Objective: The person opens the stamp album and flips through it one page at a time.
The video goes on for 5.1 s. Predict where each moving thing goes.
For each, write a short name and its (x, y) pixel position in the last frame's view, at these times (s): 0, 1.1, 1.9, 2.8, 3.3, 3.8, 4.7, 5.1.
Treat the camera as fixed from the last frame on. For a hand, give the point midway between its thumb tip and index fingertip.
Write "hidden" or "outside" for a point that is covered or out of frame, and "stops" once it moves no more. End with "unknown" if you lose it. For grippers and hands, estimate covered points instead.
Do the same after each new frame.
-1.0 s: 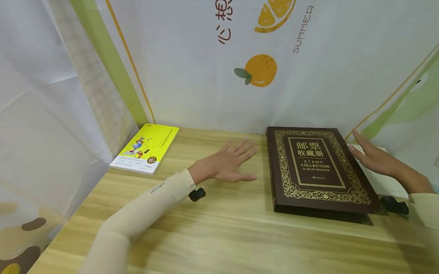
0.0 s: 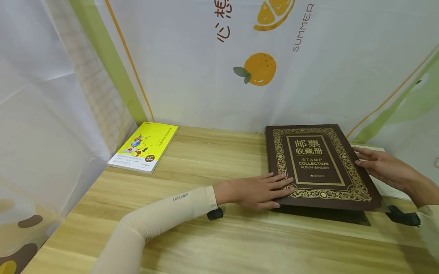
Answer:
brown stamp album binder: (317, 167) (315, 156) (309, 154) (306, 160) (303, 159) (301, 162) (289, 165) (283, 165)
left hand: (288, 199) (278, 198) (290, 185) (336, 159) (328, 155) (315, 153) (284, 151) (260, 150)
right hand: (356, 153) (353, 117) (332, 103) (319, 100) (316, 100) (316, 150) (309, 191) (309, 191)

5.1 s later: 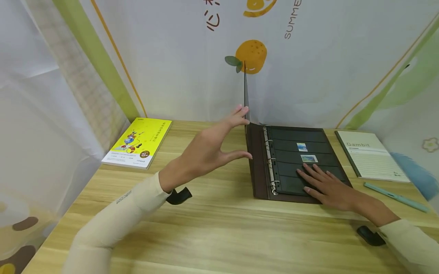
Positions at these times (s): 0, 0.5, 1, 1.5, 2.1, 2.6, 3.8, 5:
brown stamp album binder: (276, 156) (270, 155) (265, 156) stops
left hand: (250, 140) (216, 136) (186, 156) (171, 177) (178, 187) (211, 178) (234, 187) (233, 188)

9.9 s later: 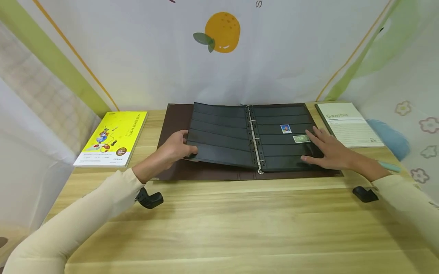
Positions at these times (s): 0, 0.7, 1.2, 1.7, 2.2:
left hand: (191, 139) (198, 152) (240, 162) (243, 163) unknown
right hand: (306, 143) (295, 140) (294, 141) (298, 118) (298, 112)

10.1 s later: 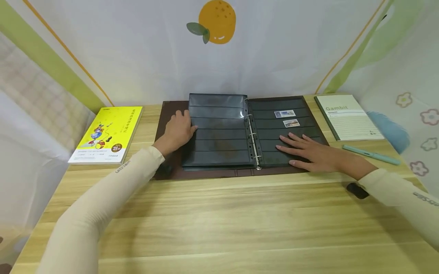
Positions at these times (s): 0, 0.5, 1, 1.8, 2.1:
left hand: (192, 124) (206, 126) (201, 119) (189, 104) (197, 86)

